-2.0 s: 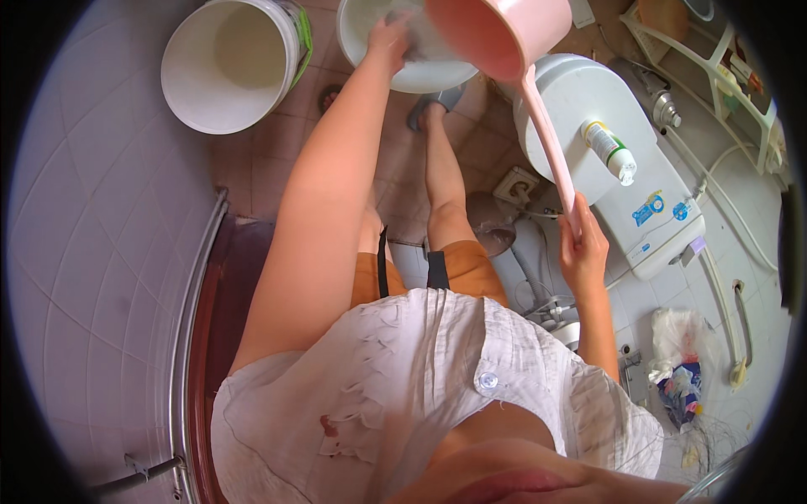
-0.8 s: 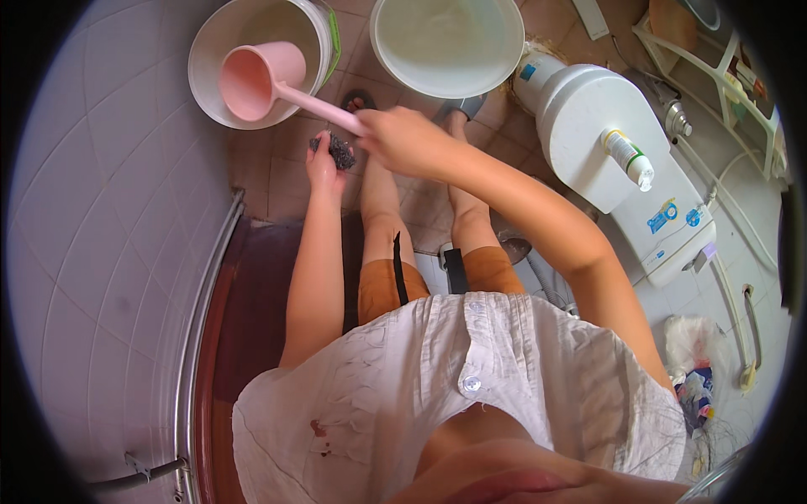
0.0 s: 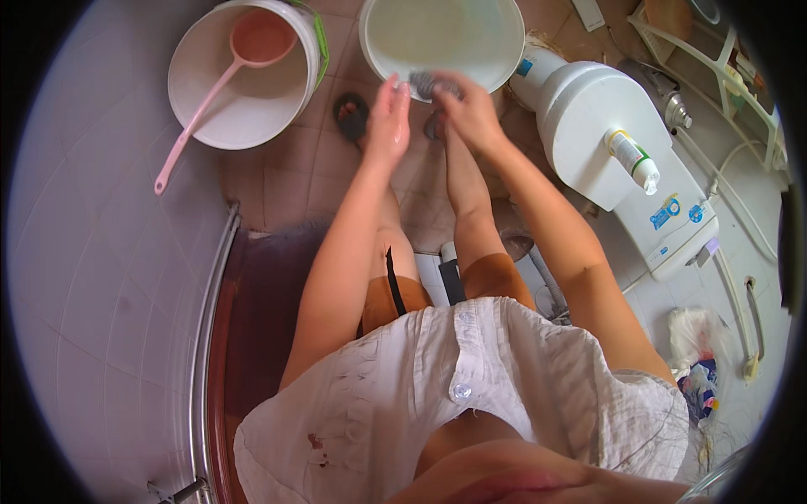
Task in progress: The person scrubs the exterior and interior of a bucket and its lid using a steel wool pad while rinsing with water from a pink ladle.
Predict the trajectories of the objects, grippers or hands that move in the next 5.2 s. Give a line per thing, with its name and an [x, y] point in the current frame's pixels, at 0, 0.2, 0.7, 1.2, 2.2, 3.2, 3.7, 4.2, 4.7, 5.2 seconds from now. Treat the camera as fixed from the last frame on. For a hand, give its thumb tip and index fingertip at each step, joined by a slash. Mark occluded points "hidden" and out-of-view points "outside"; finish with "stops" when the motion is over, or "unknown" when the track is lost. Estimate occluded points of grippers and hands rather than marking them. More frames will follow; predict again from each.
steel wool pad: [429, 86] [452, 27] [404, 32] [427, 51] [407, 52] [365, 24] [377, 36] [378, 27] outside outside
white bucket with blue label: [441, 35] [441, 31] [435, 16] [443, 9] [443, 11] [439, 24] [415, 8] [437, 12] [454, 25] [441, 29]
left hand: [401, 86]/[392, 77] [373, 42]/[348, 28] [360, 42]/[347, 27] [360, 42]/[346, 29] [368, 41]/[354, 24] [360, 41]/[345, 24] [361, 44]/[347, 27] [366, 41]/[353, 24] [369, 30]/[355, 18] [362, 30]/[350, 19]
right hand: [435, 91]/[432, 75] [450, 36]/[459, 25] [397, 39]/[398, 31] [416, 45]/[417, 45] [408, 47]/[414, 43] [359, 38]/[363, 47] [375, 39]/[377, 35] [379, 22]/[377, 21] outside [499, 32]/[494, 20]

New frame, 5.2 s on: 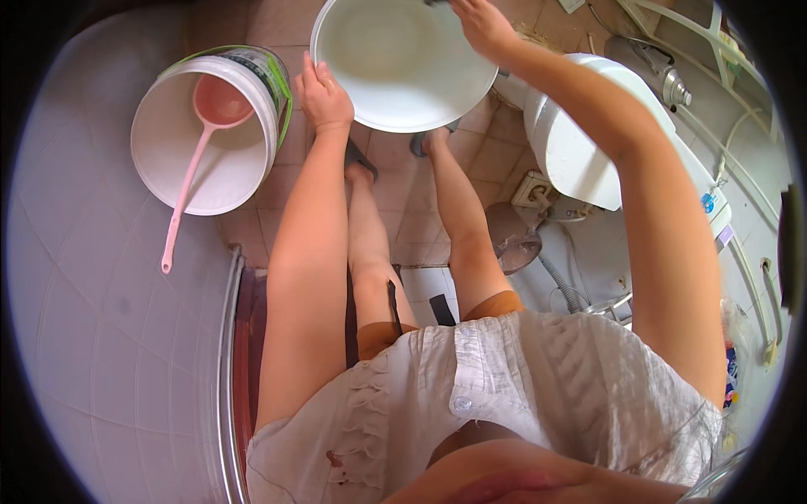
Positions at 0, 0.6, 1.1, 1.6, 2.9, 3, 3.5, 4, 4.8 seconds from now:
steel wool pad: [438, 3] [427, 77] [479, 102] outside hidden hidden hidden [566, 41] [486, 95]
white bucket with blue label: [403, 53] [416, 55] [423, 66] outside outside outside outside outside [398, 73]
left hand: [322, 63]/[308, 53] [340, 72]/[325, 63] [375, 74]/[350, 89] outside outside outside [586, 9]/outside [484, 46]/[425, 42] [355, 132]/[337, 133]
right hand: [474, 36]/[467, 23] [456, 81]/[438, 82] [479, 83]/[477, 87] outside outside outside/[455, 2] outside/[438, 6] [544, 38]/[541, 30] [476, 96]/[492, 78]

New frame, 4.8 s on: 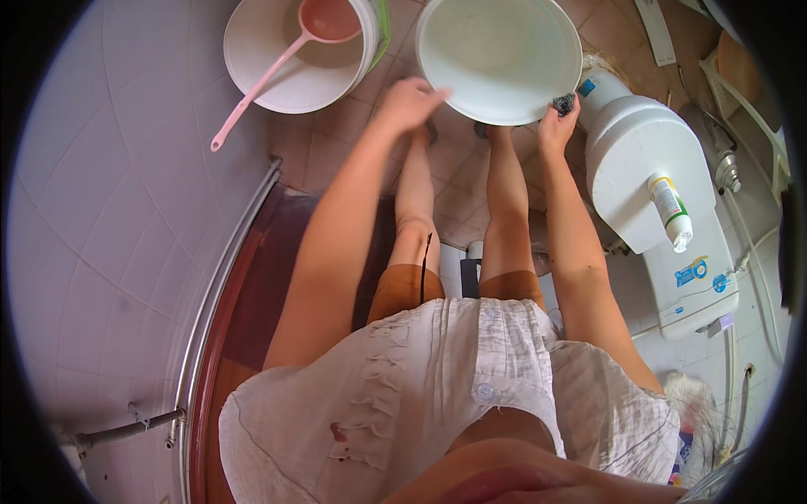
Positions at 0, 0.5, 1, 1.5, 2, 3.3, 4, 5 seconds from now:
pink long-handled ladle: [322, 25] [330, 27] [303, 50] [287, 65] [327, 100] [504, 95] [550, 77] [504, 80]
steel wool pad: [562, 105] [568, 117] [384, 61] [290, 139] [315, 48] hidden [477, 113] [526, 37]
left hand: [441, 89]/[422, 85] [289, 77]/[283, 67] [309, 145]/[314, 122] [317, 174]/[311, 147] [339, 184]/[323, 153] [457, 173]/[462, 133] [459, 166]/[459, 142] [443, 194]/[437, 176]
right hand: [554, 101]/[573, 92] [554, 112]/[572, 105] [377, 72]/[392, 53] [314, 125]/[303, 116] [332, 71]/[325, 60] [546, 55]/[545, 37] [495, 133]/[491, 108] [545, 38]/[547, 23]

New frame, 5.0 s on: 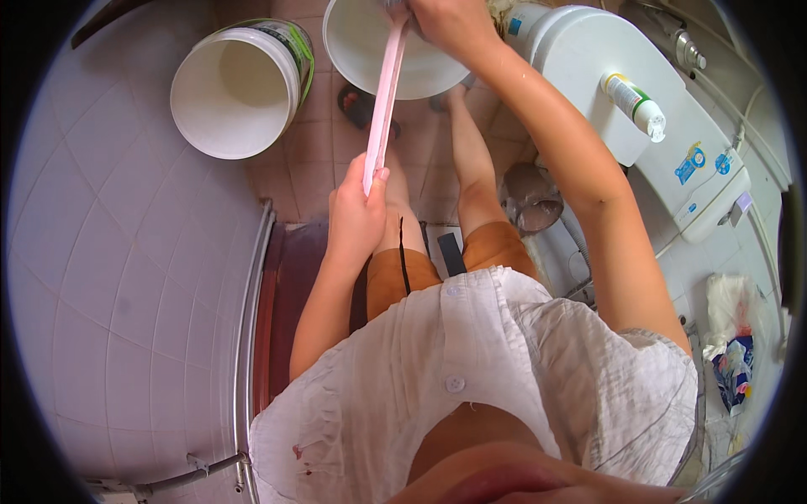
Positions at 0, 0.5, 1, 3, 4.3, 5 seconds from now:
pink long-handled ladle: [393, 53] [409, 36] [392, 34] [186, 125] [356, 74] [355, 72]
steel wool pad: [396, 6] [438, 11] [452, 14] [440, 99] outside outside
white bucket with blue label: [397, 44] [397, 44] [397, 44] [408, 36] outside outside
left hand: [384, 174]/[378, 161] [382, 195]/[381, 184] [370, 186]/[376, 184] [274, 262]/[281, 262] [362, 224]/[353, 226] [377, 212]/[367, 214]
right hand: outside outside [444, 5]/[434, 3] [444, 69]/[444, 73] outside outside

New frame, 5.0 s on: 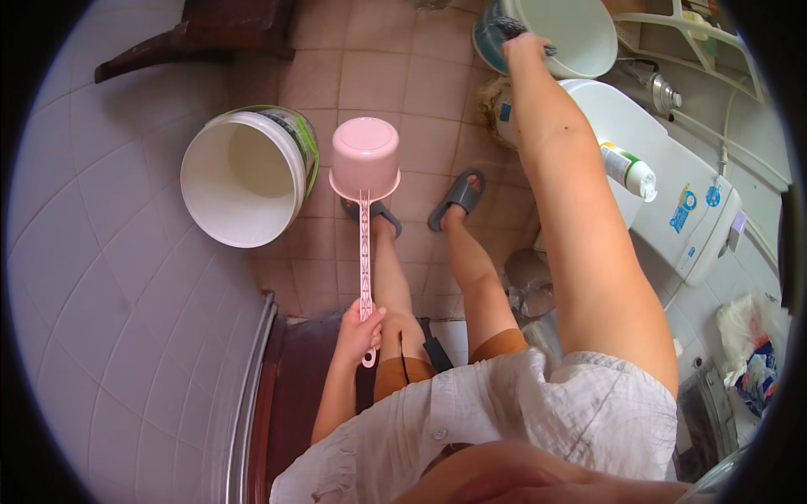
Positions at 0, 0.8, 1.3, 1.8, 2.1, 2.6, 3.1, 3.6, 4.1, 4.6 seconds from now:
pink long-handled ladle: [366, 166] [393, 154] [418, 174] [414, 187] [415, 184] [427, 173] [399, 184] [360, 193] [350, 190] [403, 172]
steel wool pad: [509, 30] [459, 185] [478, 180] [475, 204] [487, 194] [486, 200] [492, 201] [492, 207] [444, 217] [484, 220]
white bucket with blue label: [552, 31] [550, 85] stops
left hand: [386, 309]/[377, 310] [422, 242]/[419, 244] [468, 254]/[465, 256] [468, 266]/[467, 271] [475, 255]/[474, 260] [475, 257]/[473, 260] [436, 264]/[436, 270] [383, 282]/[386, 283] [378, 273]/[381, 272] [423, 236]/[426, 236]
right hand: [553, 44]/[534, 42] [455, 163]/[455, 169] [470, 161]/[468, 166] [465, 185]/[465, 191] [477, 178]/[477, 182] [476, 183]/[475, 186] [486, 181]/[483, 185] [488, 187]/[486, 190] [437, 196]/[437, 201] [484, 201]/[484, 203]

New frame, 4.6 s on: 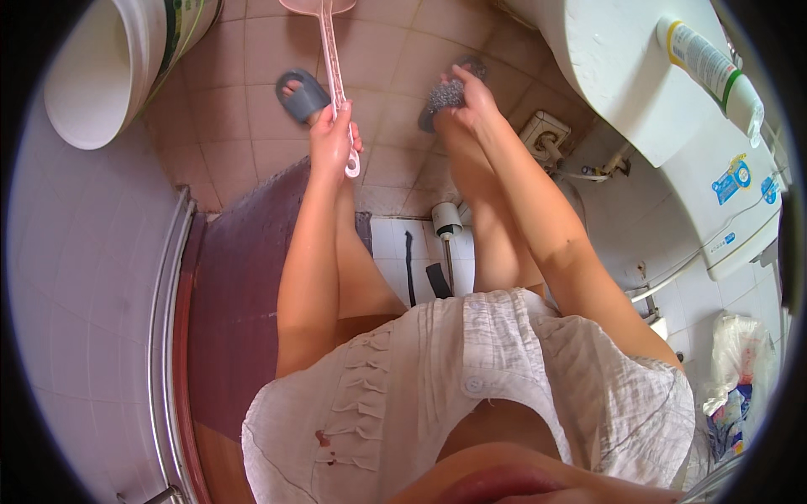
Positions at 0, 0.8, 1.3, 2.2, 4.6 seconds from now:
pink long-handled ladle: [323, 10] outside outside outside outside
steel wool pad: [448, 93] [438, 13] outside outside outside
left hand: [346, 102]/[353, 104] [301, 62]/[301, 61] [300, 50]/[289, 47] outside outside
right hand: [452, 65]/[451, 69] outside outside [692, 63]/[717, 72] unknown

